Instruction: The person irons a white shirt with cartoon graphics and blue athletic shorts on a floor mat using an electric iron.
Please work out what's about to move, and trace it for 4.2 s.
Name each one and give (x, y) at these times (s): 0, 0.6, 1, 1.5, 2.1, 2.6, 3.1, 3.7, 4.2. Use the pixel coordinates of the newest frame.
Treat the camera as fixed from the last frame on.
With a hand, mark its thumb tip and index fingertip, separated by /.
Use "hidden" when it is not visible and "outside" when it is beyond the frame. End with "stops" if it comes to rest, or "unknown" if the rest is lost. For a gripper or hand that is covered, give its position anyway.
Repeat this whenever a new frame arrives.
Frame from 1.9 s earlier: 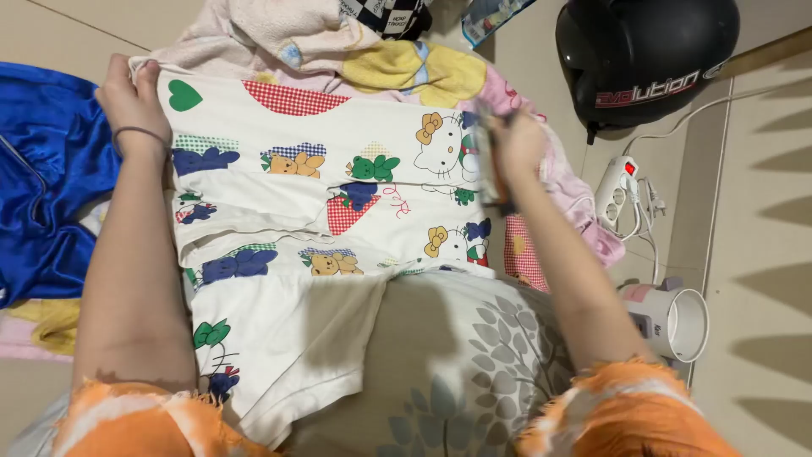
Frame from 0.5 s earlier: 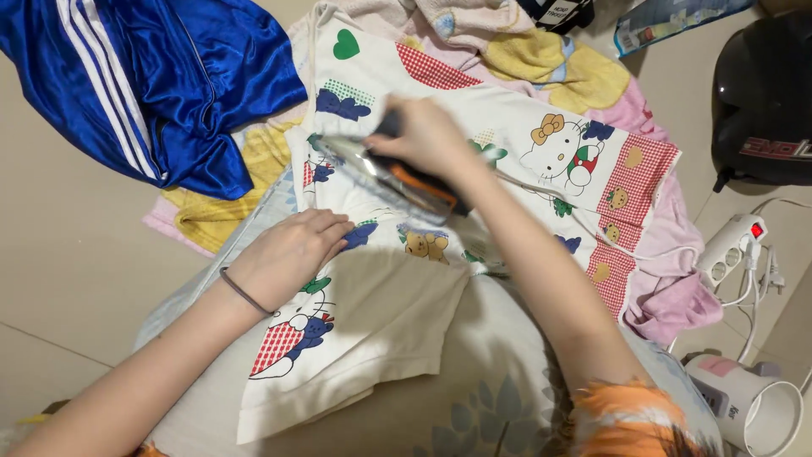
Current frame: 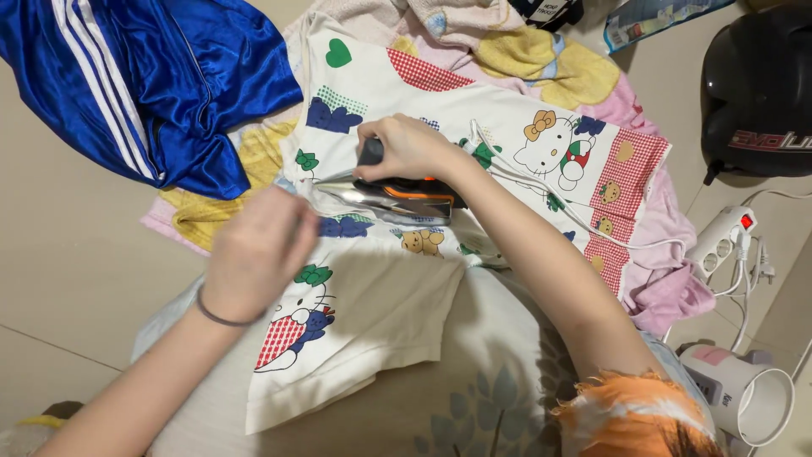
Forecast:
black and orange electric iron: (393, 190) (472, 186) (533, 138) (534, 144) (466, 103) (429, 118) (430, 80) (486, 128) (593, 167)
white Hello Kitty shirt: (431, 228) (408, 204) (443, 177) (436, 182) (435, 185) (424, 202) (423, 192) stops
left hand: (309, 217)/(298, 217) (321, 197)/(339, 175) (372, 109)/(379, 121) (384, 38)/(384, 60) (337, 290)/(344, 274) (350, 142)/(351, 128) (328, 41)/(312, 76) (337, 43)/(316, 54) (341, 41)/(328, 54)
right hand: (360, 176)/(372, 157) (455, 164)/(468, 149) (530, 105)/(559, 102) (527, 110)/(555, 103) (454, 90)/(479, 72) (381, 134)/(395, 108) (416, 31)/(449, 24) (484, 93)/(517, 89) (589, 131)/(621, 137)

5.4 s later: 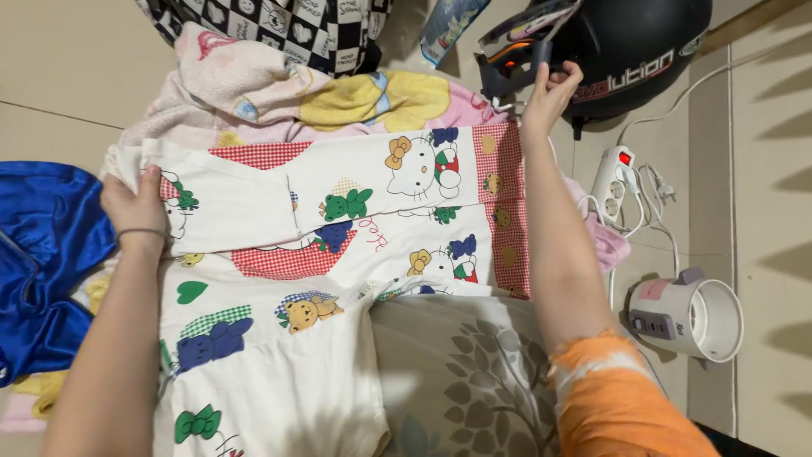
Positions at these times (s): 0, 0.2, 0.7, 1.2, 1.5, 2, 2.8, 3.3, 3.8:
black and orange electric iron: (523, 51) (499, 58) (499, 58) (499, 58) (499, 58) (514, 54) (350, 189) (390, 182) (445, 205)
white Hello Kitty shirt: (317, 248) (308, 243) (280, 229) (258, 190) (267, 194) (266, 195) (265, 181) (258, 185) (276, 172)
left hand: (152, 172)/(140, 165) (129, 172)/(117, 164) (23, 162)/(51, 135) (238, 310)/(251, 275) (290, 400)/(300, 343) (266, 404)/(299, 368) (161, 222)/(113, 250) (91, 237)/(89, 253) (123, 222)/(117, 228)
right hand: (545, 67)/(564, 62) (476, 148)/(463, 126) (481, 84)/(475, 75) (424, 174)/(424, 149) (450, 219)/(441, 213) (514, 54)/(526, 51) (323, 171)/(347, 151) (383, 144)/(410, 134) (444, 157)/(473, 156)

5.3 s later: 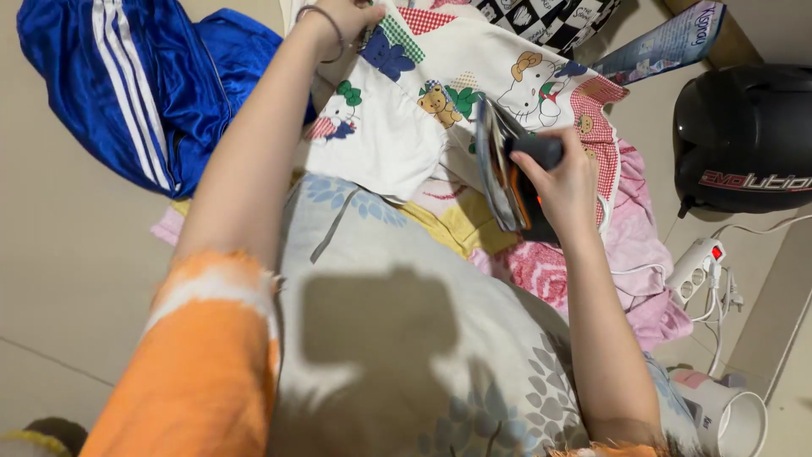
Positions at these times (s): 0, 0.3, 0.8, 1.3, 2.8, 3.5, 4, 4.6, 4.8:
black and orange electric iron: (518, 169) (417, 113) (403, 161) (429, 126) (629, 270) (639, 275) (667, 278) stops
white Hello Kitty shirt: (457, 102) (485, 116) (457, 123) (481, 131) (440, 159) (408, 187) (413, 197) (401, 190) (406, 180)
left hand: (383, 14)/(376, 12) (393, 16)/(388, 18) (381, 17)/(378, 17) (384, 22)/(380, 20) (333, 143)/(333, 160) (244, 312)/(236, 303) (256, 338)/(289, 296) (205, 354)/(238, 323) (184, 276)/(243, 252)
right hand: (512, 155)/(541, 140) (407, 89)/(427, 67) (373, 160)/(381, 140) (420, 101)/(444, 97) (641, 246)/(649, 250) (626, 280)/(636, 276) (573, 276)/(603, 267) (568, 282)/(571, 275) (598, 243)/(599, 245)

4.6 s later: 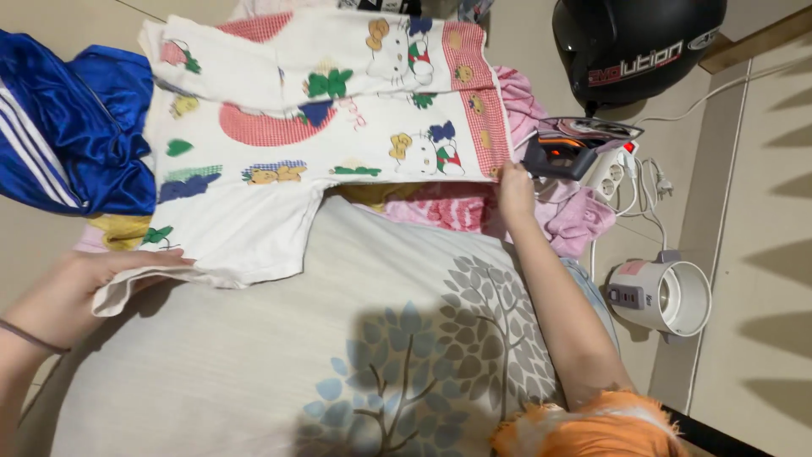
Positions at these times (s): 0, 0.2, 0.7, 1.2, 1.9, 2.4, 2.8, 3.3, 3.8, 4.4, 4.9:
black and orange electric iron: (568, 150) (568, 150) (568, 150) (568, 150) (568, 150) (568, 150) (568, 150) (579, 134) (471, 104) (460, 94) (415, 95)
white Hello Kitty shirt: (317, 133) (318, 123) (325, 78) (317, 73) (328, 66) (323, 74) (320, 80) (313, 75) (325, 68) (321, 68) (314, 59)
left hand: (150, 282)/(174, 257) (112, 223)/(159, 198) (160, 76)/(132, 70) (205, 113)/(174, 111) (215, 132)/(214, 141) (196, 141)/(189, 150) (183, 145)/(189, 150) (348, 88)/(337, 66) (356, 80)/(340, 76) (339, 81)/(326, 68) (184, 132)/(177, 133)
right hand: (501, 179)/(501, 171) (511, 132)/(513, 134) (482, 149)/(494, 132) (374, 91)/(376, 74) (265, 0)/(265, 0) (355, 84)/(364, 58) (523, 163)/(564, 183) (593, 139)/(595, 144) (448, 118)/(463, 98) (432, 93)/(458, 81) (397, 91)/(419, 77)

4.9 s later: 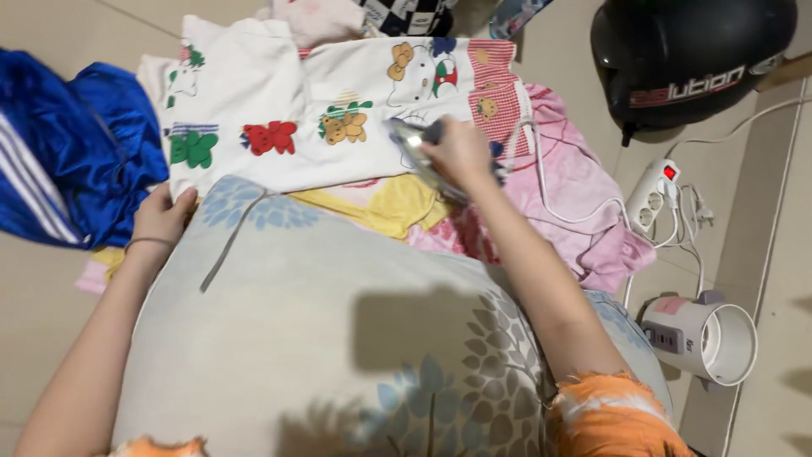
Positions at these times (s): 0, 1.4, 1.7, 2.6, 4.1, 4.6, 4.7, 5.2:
black and orange electric iron: (441, 159) (249, 52) (304, 71) (454, 191) (550, 195) (398, 149) (422, 135) (480, 138)
white Hello Kitty shirt: (330, 112) (339, 98) (348, 102) (336, 125) (243, 133) (251, 126) (254, 125) (253, 134)
left hand: (193, 193)/(185, 193) (201, 189)/(213, 192) (203, 193)/(212, 197) (337, 166)/(327, 146) (180, 176)/(175, 174) (177, 187)/(137, 207) (200, 137)/(147, 134) (333, 63)/(318, 61)
right hand: (420, 150)/(443, 134) (236, 47)/(241, 11) (295, 41)/(316, 17) (438, 166)/(469, 148) (561, 169)/(583, 181) (393, 130)/(429, 124) (431, 120)/(457, 125) (487, 160)/(487, 158)

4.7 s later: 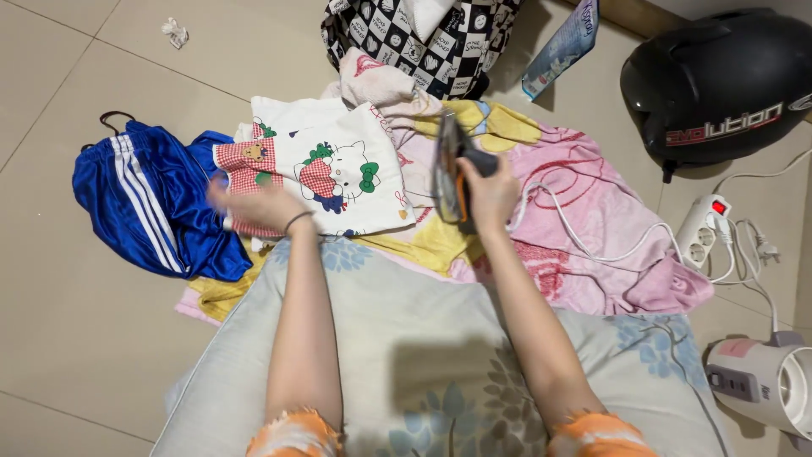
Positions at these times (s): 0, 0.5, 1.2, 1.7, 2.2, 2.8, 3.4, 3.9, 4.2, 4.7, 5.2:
black and orange electric iron: (457, 171) (510, 172) (510, 189) (510, 189) (510, 189) (510, 189) (510, 189) (510, 189) (510, 189) (532, 148) (408, 171)
white Hello Kitty shirt: (315, 171) (313, 180) (318, 175) (386, 159) (401, 185) (401, 185) (411, 171) (405, 170) (400, 178) (405, 175) (397, 196)
pale pillow with tree print: (412, 368) (412, 368) (412, 368) (412, 368) (412, 368) (433, 418) (411, 394) stops
left hand: (273, 183)/(235, 183) (379, 117)/(366, 117) (356, 113)/(352, 96) (206, 59)/(157, 17) (290, 106)/(276, 105) (296, 262)/(275, 252) (377, 213)/(357, 201) (364, 219)/(347, 222) (371, 242)/(360, 251) (370, 233)/(348, 230) (380, 251)/(359, 250)
right hand: (464, 158)/(488, 162) (520, 191)/(520, 189) (383, 215)/(391, 207) (558, 116)/(545, 114) (457, 77)/(483, 46) (413, 304)/(411, 296) (415, 282)/(411, 277) (468, 230)/(470, 231) (487, 221)/(481, 233) (542, 142)/(551, 142) (386, 188)/(397, 166)

